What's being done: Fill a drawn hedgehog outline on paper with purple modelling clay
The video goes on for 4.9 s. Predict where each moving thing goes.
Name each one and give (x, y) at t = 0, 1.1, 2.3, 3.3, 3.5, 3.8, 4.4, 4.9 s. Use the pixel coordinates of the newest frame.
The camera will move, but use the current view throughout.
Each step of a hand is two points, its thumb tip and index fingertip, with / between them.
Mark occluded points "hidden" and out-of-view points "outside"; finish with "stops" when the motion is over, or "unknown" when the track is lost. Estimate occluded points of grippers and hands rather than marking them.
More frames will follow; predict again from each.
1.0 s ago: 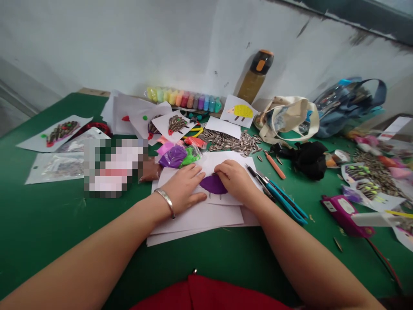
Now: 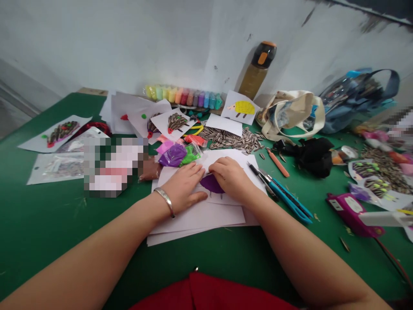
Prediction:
sunflower seed: (208, 173) hidden (214, 171) (221, 167) (223, 166) (224, 169) hidden hidden
right hand: (215, 171)/(210, 175) (207, 178)/(203, 180) (218, 169)/(214, 172) (214, 172)/(210, 175) (227, 165)/(222, 166) (230, 168)/(224, 171) (216, 186)/(206, 182) (216, 187)/(203, 181)

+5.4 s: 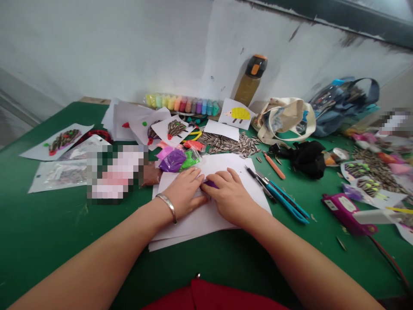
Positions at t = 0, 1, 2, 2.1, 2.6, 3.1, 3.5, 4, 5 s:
right hand: (214, 194)/(200, 187) (219, 172)/(215, 175) (210, 180)/(207, 182) (210, 181)/(208, 183) (209, 180)/(205, 183) (221, 173)/(216, 176) (215, 176)/(212, 180) (208, 181)/(207, 184) (229, 193)/(223, 196)

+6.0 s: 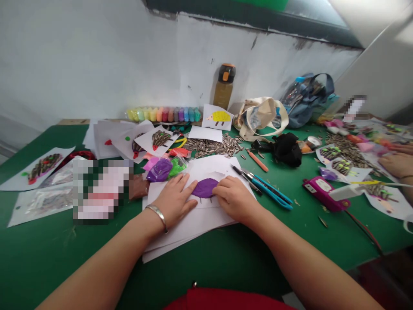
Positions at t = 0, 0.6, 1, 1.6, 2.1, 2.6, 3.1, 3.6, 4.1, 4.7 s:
right hand: (219, 194)/(213, 197) (223, 191)/(217, 194) (224, 190)/(217, 194) (221, 193)/(216, 197) (221, 192)/(215, 196) (221, 193)/(216, 197) (215, 197)/(213, 202) (212, 197)/(210, 203) (209, 198)/(207, 202) (207, 198)/(206, 202)

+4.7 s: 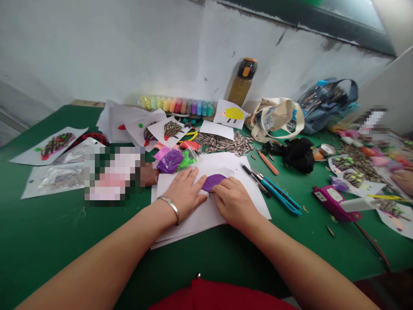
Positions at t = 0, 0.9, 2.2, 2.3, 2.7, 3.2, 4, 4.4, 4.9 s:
right hand: (216, 193)/(214, 197) (223, 193)/(220, 198) (227, 191)/(224, 196) (227, 191)/(224, 197) (228, 191)/(224, 195) (228, 190)/(224, 194) stops

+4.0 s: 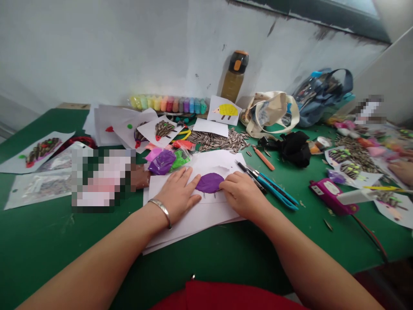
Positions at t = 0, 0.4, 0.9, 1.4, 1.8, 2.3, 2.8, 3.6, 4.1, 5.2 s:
sunflower seed: hidden hidden (216, 189) hidden hidden hidden hidden (215, 173) (217, 169) (218, 173)
left hand: (198, 195)/(199, 176) (198, 195)/(198, 177) (198, 195)/(198, 176) (200, 194)/(196, 176) (200, 195)/(196, 176) (200, 196)/(196, 177) (200, 196)/(197, 177) (198, 193)/(194, 177) (191, 188)/(194, 180) (191, 199)/(196, 189)
right hand: (225, 189)/(220, 192) (225, 188)/(220, 191) (223, 187)/(218, 191) (211, 187)/(208, 192) (205, 190)/(201, 193) (204, 190)/(200, 192) (206, 186)/(202, 189) (221, 173)/(214, 174) (224, 171)/(217, 171) (224, 171)/(218, 175)

